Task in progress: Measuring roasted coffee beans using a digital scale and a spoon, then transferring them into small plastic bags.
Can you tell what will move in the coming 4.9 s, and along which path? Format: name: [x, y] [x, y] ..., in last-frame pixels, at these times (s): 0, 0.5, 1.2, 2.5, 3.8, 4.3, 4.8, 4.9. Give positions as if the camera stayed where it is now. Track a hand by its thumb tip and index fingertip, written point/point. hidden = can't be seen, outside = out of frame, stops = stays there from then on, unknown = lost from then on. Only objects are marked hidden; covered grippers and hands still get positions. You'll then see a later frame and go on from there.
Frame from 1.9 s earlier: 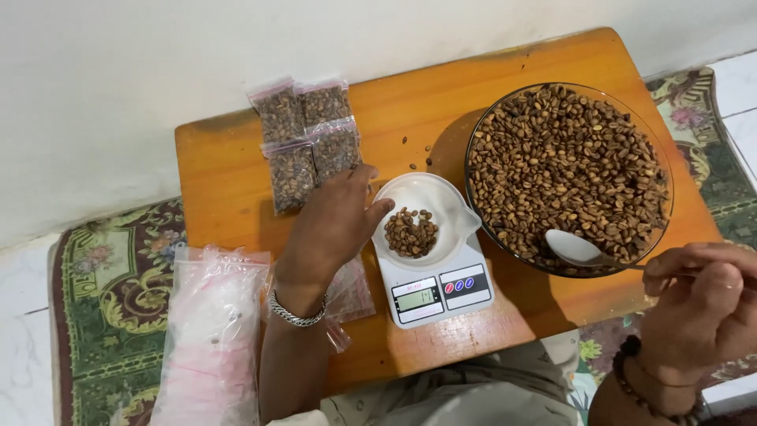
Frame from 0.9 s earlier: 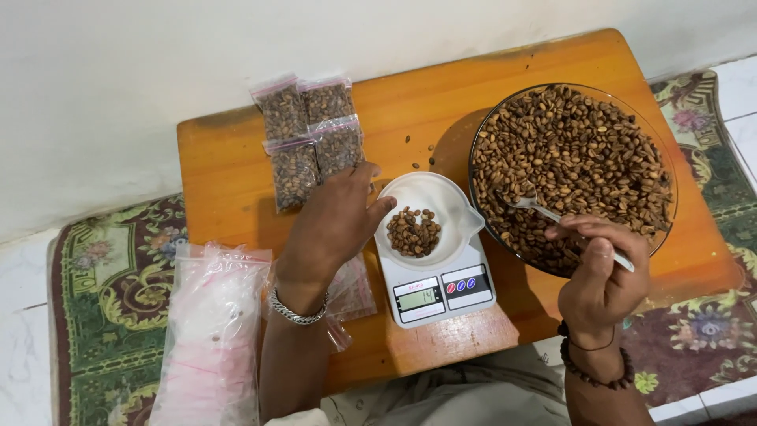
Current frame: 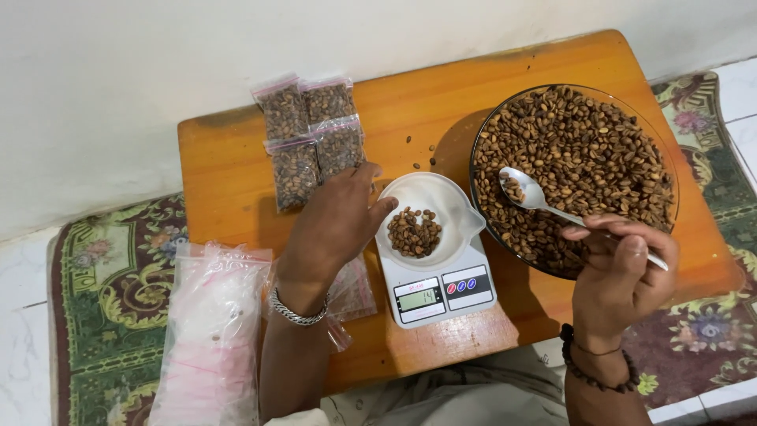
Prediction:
metal spoon: [568, 217] [514, 231] [609, 214] [531, 236] [561, 241] [549, 226] [554, 232] [542, 235]
right hand: [640, 239]/[627, 229] [567, 258]/[556, 246] [661, 233]/[645, 215] [595, 264]/[580, 250] [627, 259]/[613, 244] [596, 240]/[584, 234] [617, 264]/[606, 251] [606, 272]/[591, 259]

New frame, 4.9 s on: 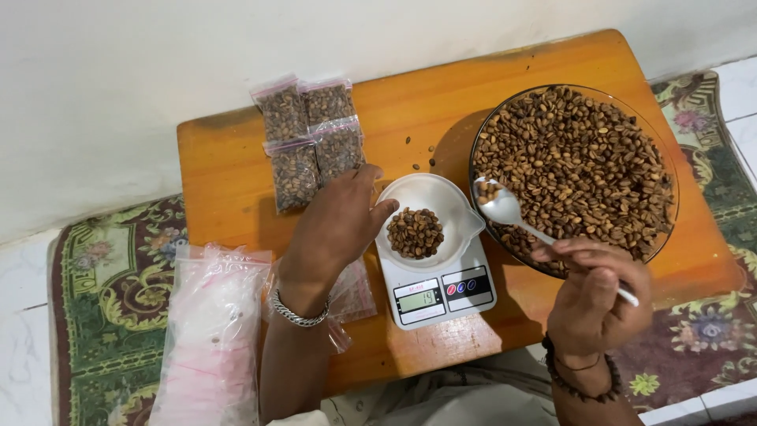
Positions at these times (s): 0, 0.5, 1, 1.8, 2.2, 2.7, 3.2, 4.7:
metal spoon: [542, 237] [505, 240] [599, 209] [564, 219] [564, 218] [550, 230] [524, 246] [532, 241]
right hand: [606, 273]/[591, 260] [556, 271]/[540, 257] [643, 246]/[628, 230] [606, 237]/[592, 227] [609, 234]/[594, 222] [613, 259]/[597, 246] [577, 281]/[558, 267] [599, 278]/[582, 263]

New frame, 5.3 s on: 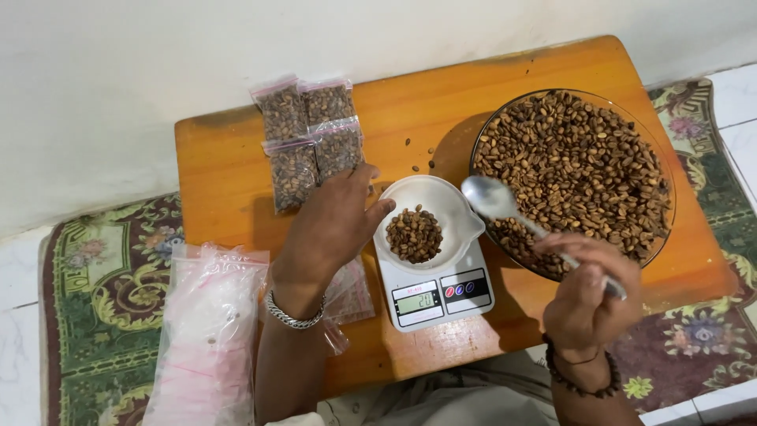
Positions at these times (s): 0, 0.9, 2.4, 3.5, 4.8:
metal spoon: [535, 230] [564, 212] [608, 204] [536, 216] [582, 217]
left hand: [387, 206]/[374, 178] [386, 207]/[371, 179] [379, 209]/[368, 177] [318, 231]/[342, 180] [347, 231]/[370, 194]
right hand: [593, 268]/[581, 249] [617, 227]/[602, 217] [637, 223]/[626, 210] [603, 232]/[589, 224] [613, 232]/[600, 222]

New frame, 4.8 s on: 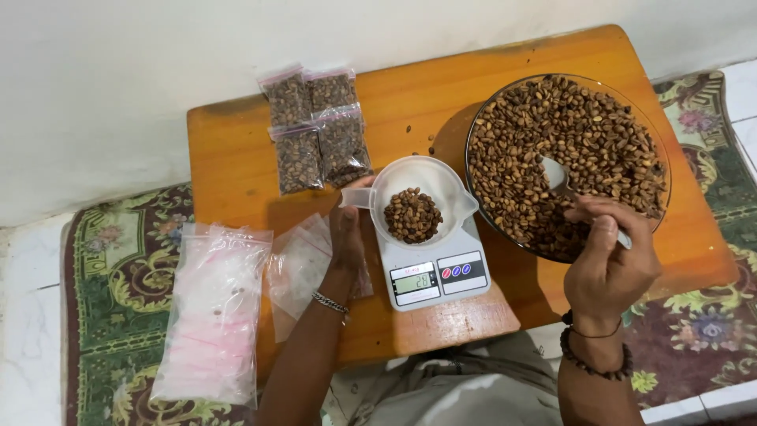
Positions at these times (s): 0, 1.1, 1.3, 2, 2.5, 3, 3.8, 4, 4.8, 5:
metal spoon: [577, 201] [481, 218] [540, 217] [558, 201] [533, 215] [496, 220] [544, 197] [552, 192] [552, 193] [579, 183]
left hand: [351, 212]/[374, 181] [353, 202]/[378, 180] [357, 205]/[377, 183] stops
right hand: [607, 215]/[595, 206] [525, 239]/[501, 233] [596, 238]/[581, 226] [614, 214]/[597, 206] [597, 239]/[582, 227] [537, 245]/[518, 237] [587, 205]/[575, 199] [608, 211]/[590, 202] [592, 217]/[583, 204] [610, 195]/[597, 185]

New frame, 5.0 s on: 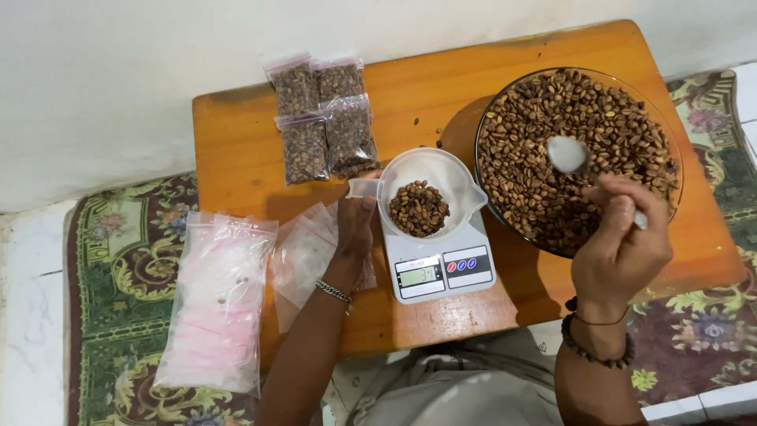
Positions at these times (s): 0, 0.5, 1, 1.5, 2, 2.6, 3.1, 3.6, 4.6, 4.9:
metal spoon: [594, 181] [580, 189] [537, 206] [500, 217] [544, 196] [563, 201] [500, 223] [578, 192] [568, 152] [568, 152]
left hand: [370, 201]/[386, 176] [370, 201]/[387, 175] [371, 200]/[387, 176] [370, 200]/[388, 174] [368, 201]/[385, 177] [370, 201]/[386, 175] [327, 178]/[337, 153] [267, 190]/[273, 170] [320, 251]/[318, 246] [333, 245]/[325, 234]
right hand: [626, 194]/[612, 183] [647, 204]/[626, 195] [600, 230]/[584, 218] [535, 249]/[518, 242] [592, 199]/[581, 194] [632, 222]/[615, 211] [543, 255]/[530, 243] [676, 177]/[650, 168] [681, 122]/[665, 133] [755, 217]/[703, 146]

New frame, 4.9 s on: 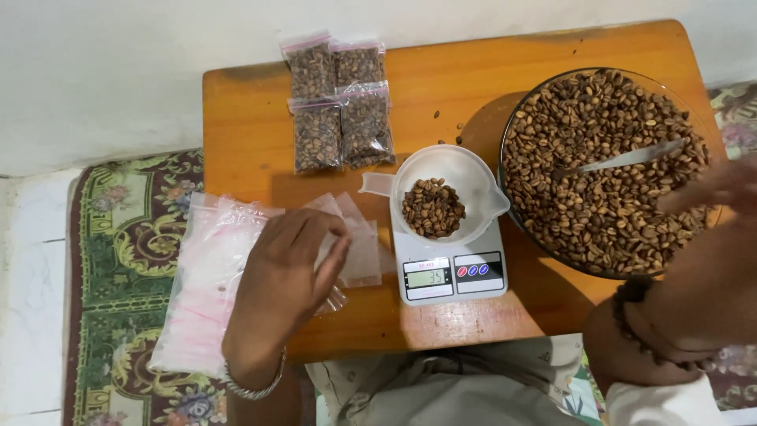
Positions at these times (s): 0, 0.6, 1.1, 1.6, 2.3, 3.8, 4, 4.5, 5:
translucent plastic measuring cup: [444, 195] [444, 195] [444, 195] [444, 195] [431, 211] [504, 108] stops
small clear zip bag: [325, 254] [434, 223] [451, 222] [449, 215] [380, 178] [461, 209] stops
left hand: [348, 242]/[340, 229] [432, 223]/[429, 217] [456, 242]/[444, 236] [436, 233]/[445, 210] [381, 204]/[396, 180] [444, 214]/[434, 204] [443, 216]/[436, 205] [441, 215]/[438, 205] [435, 217]/[432, 202]
right hand: outside/[747, 167] [441, 232]/[433, 196] [482, 233]/[479, 218] [503, 221]/[493, 208] [440, 174]/[435, 160] [554, 140]/[576, 103] [558, 143]/[581, 100] [560, 148]/[579, 107] [568, 146]/[589, 107]

